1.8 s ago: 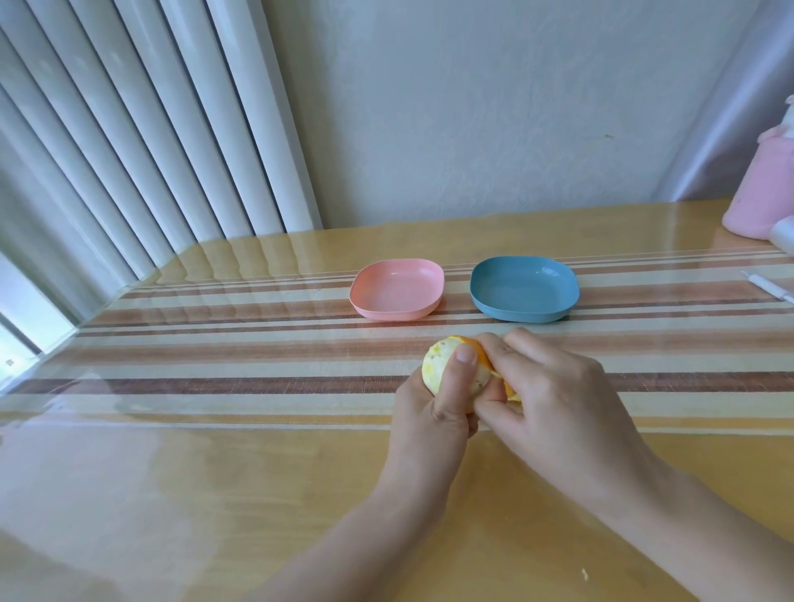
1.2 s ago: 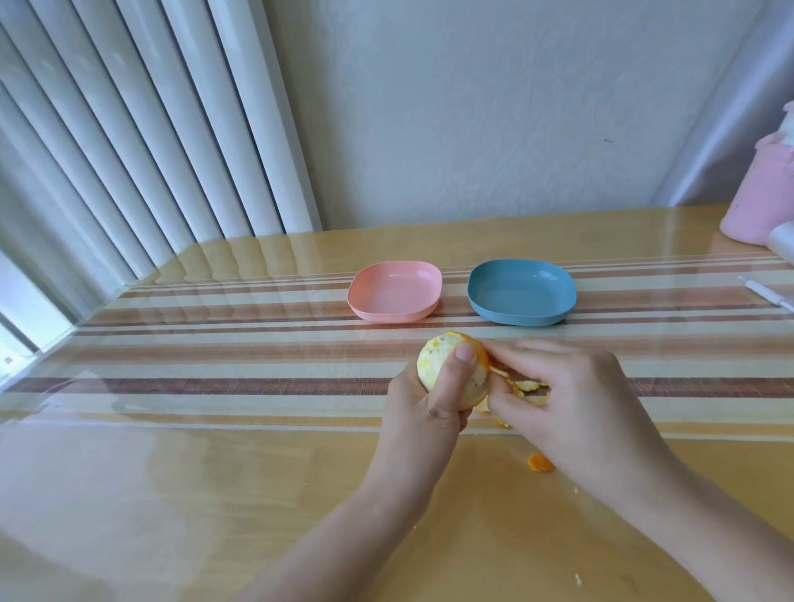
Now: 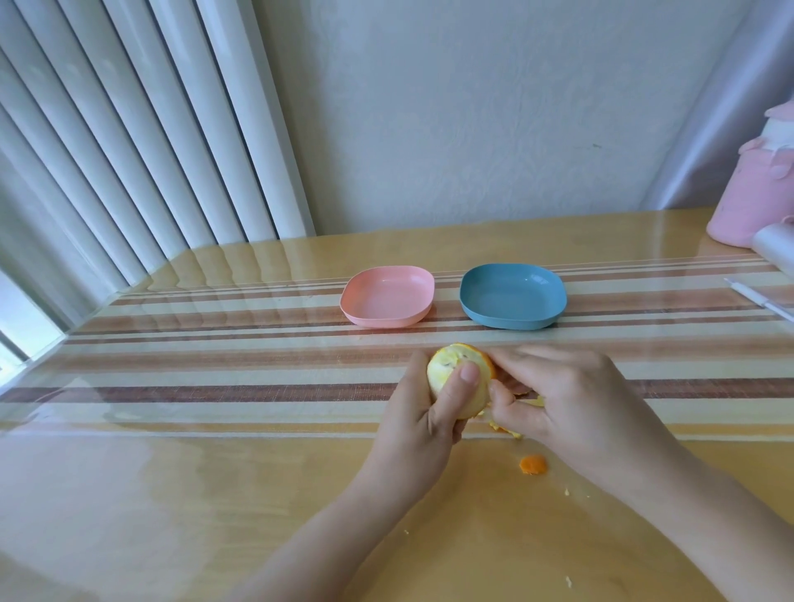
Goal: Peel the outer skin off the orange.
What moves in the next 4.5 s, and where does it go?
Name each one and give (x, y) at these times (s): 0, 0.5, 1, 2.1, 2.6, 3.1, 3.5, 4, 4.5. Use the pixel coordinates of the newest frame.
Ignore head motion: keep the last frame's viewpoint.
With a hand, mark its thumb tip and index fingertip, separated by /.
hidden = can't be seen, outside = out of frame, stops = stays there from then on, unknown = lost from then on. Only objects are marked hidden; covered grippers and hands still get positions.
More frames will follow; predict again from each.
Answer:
left hand: (477, 361)/(461, 382) (492, 370)/(477, 357) (472, 365)/(465, 398) (498, 385)/(470, 388) (484, 382)/(486, 383) (467, 366)/(473, 377) (479, 358)/(478, 379) (504, 393)/(478, 375) (498, 385)/(472, 372)
right hand: (493, 373)/(488, 376) (520, 356)/(495, 360) (488, 403)/(455, 361) (505, 366)/(496, 380) (518, 340)/(506, 335) (492, 395)/(467, 375) (507, 379)/(468, 362) (496, 396)/(473, 379) (493, 381)/(472, 352)

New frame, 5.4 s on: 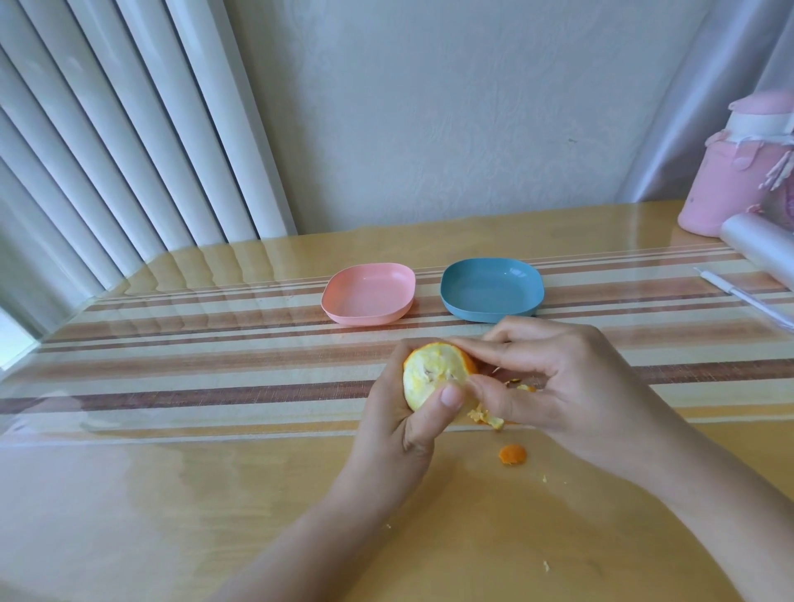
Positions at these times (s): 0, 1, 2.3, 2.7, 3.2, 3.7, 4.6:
orange: (438, 377) (427, 371) (443, 369) (431, 357) (440, 369) (447, 385) (451, 385)
orange peel piece: hidden hidden (487, 352) (524, 319) (497, 445) stops
left hand: (464, 378)/(453, 371) (462, 371)/(437, 341) (459, 367)/(466, 358) (439, 352)/(466, 358) (451, 361)/(456, 386) (483, 394)/(464, 370) (495, 405)/(456, 363)
right hand: (458, 380)/(435, 342) (458, 366)/(432, 330) (488, 352)/(460, 339) (518, 318)/(503, 308) (457, 378)/(442, 330) (486, 372)/(473, 373) (476, 388)/(451, 361)

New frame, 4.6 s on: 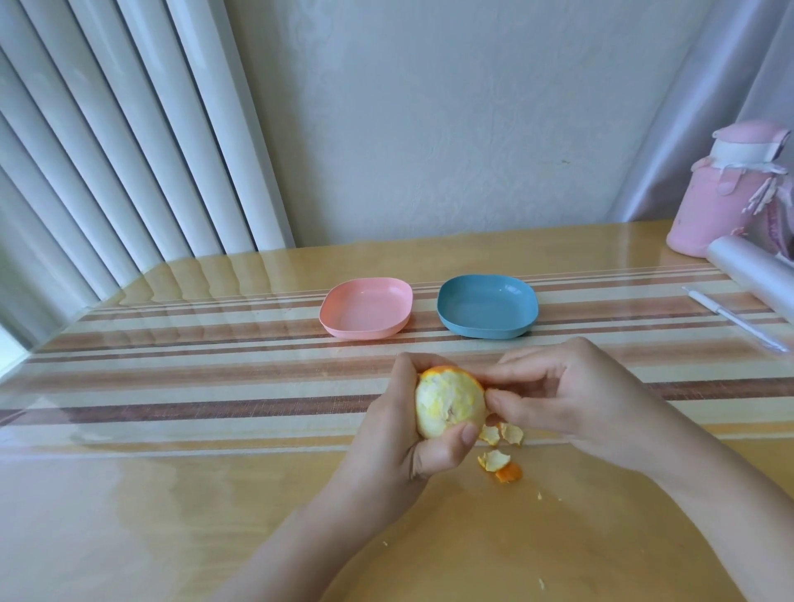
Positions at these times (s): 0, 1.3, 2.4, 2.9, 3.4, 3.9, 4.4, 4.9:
orange: (449, 402) (434, 392) (426, 385) (429, 388) (430, 388) (426, 386) (425, 381) (438, 387)
left hand: (493, 423)/(454, 379) (479, 418)/(442, 363) (416, 356)/(458, 382) (452, 379)/(453, 380) (468, 406)/(455, 367) (448, 381)/(452, 390) (439, 366)/(454, 370) (486, 424)/(450, 348)
right hand: (474, 405)/(449, 378) (473, 388)/(461, 384) (486, 381)/(493, 381) (449, 400)/(432, 351) (466, 383)/(447, 353) (463, 373)/(437, 344) (489, 355)/(465, 356) (463, 377)/(450, 351)

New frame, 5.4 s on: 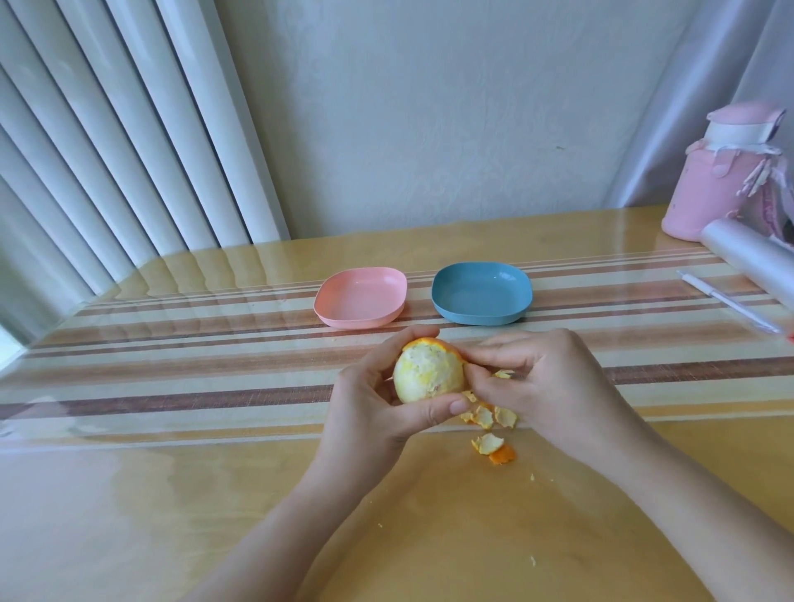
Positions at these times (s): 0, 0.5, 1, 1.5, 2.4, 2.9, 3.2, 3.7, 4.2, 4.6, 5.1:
orange: (429, 372) (433, 375) (426, 363) (425, 365) (427, 380) (428, 382) (430, 383) (432, 385) (418, 372) (414, 368) (423, 376)
left hand: (475, 404)/(446, 330) (478, 411)/(456, 339) (454, 374)/(445, 346) (439, 353)/(463, 369) (456, 374)/(453, 379) (455, 385)/(455, 356) (461, 386)/(457, 352) (464, 393)/(452, 349) (445, 372)/(438, 342) (420, 354)/(435, 360) (436, 373)/(455, 376)
right hand: (460, 367)/(439, 347) (462, 375)/(446, 373) (497, 332)/(475, 353) (492, 342)/(453, 336) (459, 383)/(430, 341) (452, 384)/(426, 340) (464, 382)/(435, 336) (455, 397)/(424, 343) (441, 395)/(414, 331) (443, 389)/(424, 327) (463, 376)/(427, 337)

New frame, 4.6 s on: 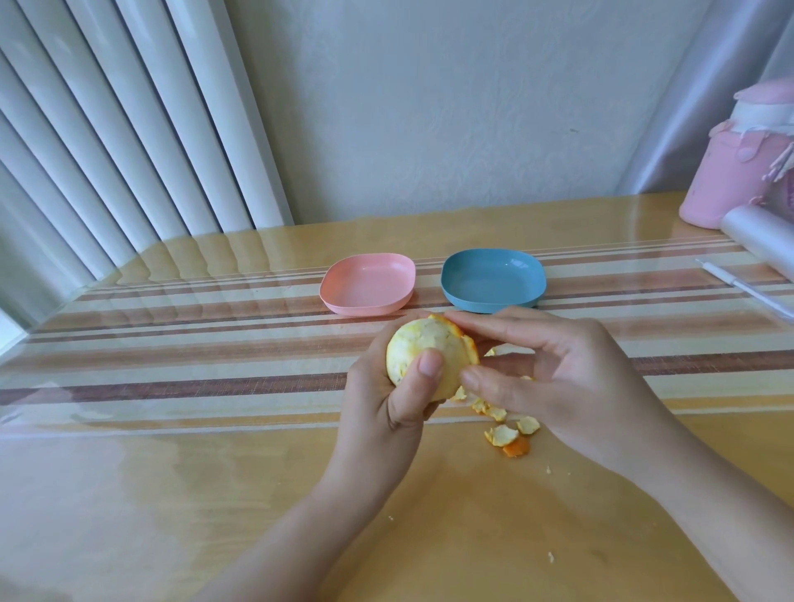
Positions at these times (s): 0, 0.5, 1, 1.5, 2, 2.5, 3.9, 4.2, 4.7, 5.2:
orange: (431, 356) (439, 365) (441, 366) (442, 370) (455, 368) (448, 360) (453, 379) (437, 365) (445, 369) (450, 372)
left hand: (441, 341)/(452, 349) (455, 362)/(472, 366) (456, 348)/(470, 362) (465, 353)/(468, 375) (447, 335)/(483, 381) (465, 351)/(488, 358) (483, 371)/(460, 397) (442, 337)/(464, 379) (471, 363)/(453, 401) (485, 369)/(477, 383)
right hand: (462, 379)/(441, 314) (483, 365)/(443, 324) (471, 377)/(435, 332) (472, 366)/(441, 330) (503, 341)/(471, 334) (468, 338)/(455, 324) (485, 372)/(461, 356) (488, 350)/(454, 338) (473, 370)/(453, 334) (487, 363)/(450, 333)

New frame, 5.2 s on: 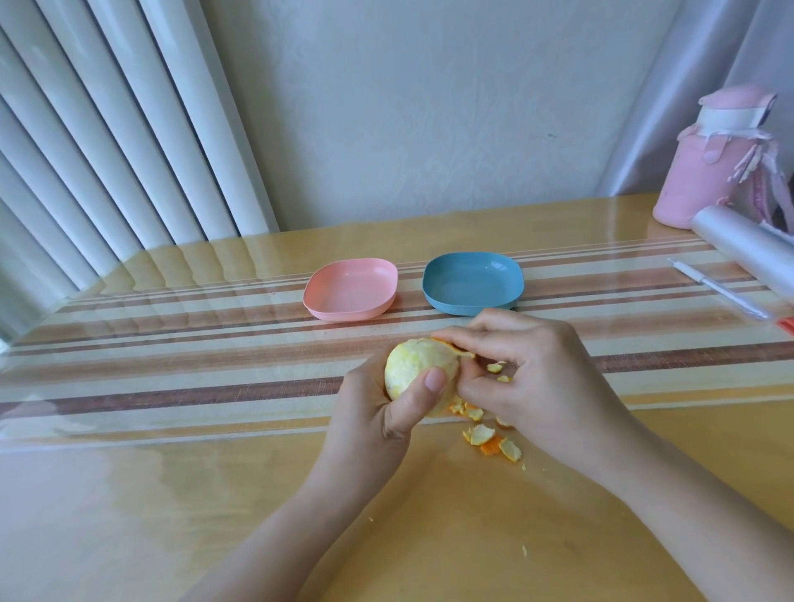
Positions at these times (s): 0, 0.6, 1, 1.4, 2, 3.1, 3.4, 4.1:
orange: (422, 374) (413, 368) (416, 359) (407, 369) (415, 367) (409, 361) (423, 356) (422, 371)
left hand: (449, 371)/(448, 384) (414, 344)/(438, 388) (419, 347)/(446, 369) (415, 351)/(413, 398) (439, 363)/(435, 372) (422, 348)/(451, 355) (443, 372)/(451, 369) (454, 372)/(442, 366)
right hand: (460, 364)/(423, 336) (459, 353)/(428, 333) (458, 337)/(432, 332) (426, 378)/(420, 347) (461, 358)/(433, 347) (473, 314)/(449, 339) (441, 354)/(428, 321) (461, 375)/(435, 369)

